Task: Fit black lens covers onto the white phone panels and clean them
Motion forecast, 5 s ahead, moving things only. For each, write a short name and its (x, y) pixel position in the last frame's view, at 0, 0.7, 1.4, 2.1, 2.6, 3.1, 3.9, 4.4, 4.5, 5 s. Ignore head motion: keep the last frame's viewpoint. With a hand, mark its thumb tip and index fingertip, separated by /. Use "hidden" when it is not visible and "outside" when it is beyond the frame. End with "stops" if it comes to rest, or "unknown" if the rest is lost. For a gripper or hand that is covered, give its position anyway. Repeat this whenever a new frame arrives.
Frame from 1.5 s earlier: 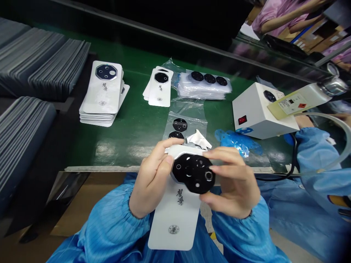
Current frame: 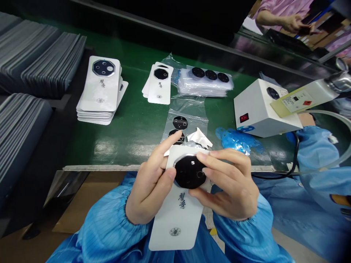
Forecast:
white phone back panel: hidden (182, 202) (183, 204) (195, 198) hidden hidden (198, 199) (200, 199) (201, 199) (197, 199)
black octagonal lens cover: (190, 172) (191, 174) (190, 176) (200, 168) (201, 168) (202, 168) (201, 163) (203, 165) (203, 165) (200, 163)
right hand: (191, 184)/(201, 173) (190, 187)/(203, 170) (192, 190)/(201, 167) (203, 185)/(212, 152) (206, 184)/(215, 150) (205, 188)/(217, 151) (206, 183)/(214, 147) (205, 187)/(218, 148) (205, 187)/(217, 149) (202, 186)/(211, 148)

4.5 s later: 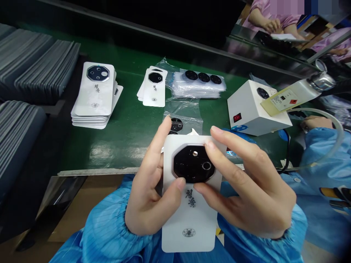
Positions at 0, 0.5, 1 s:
white phone back panel: (190, 195) (187, 196) (185, 190)
right hand: (197, 184)/(205, 148) (194, 184)/(200, 147) (210, 168)/(210, 134)

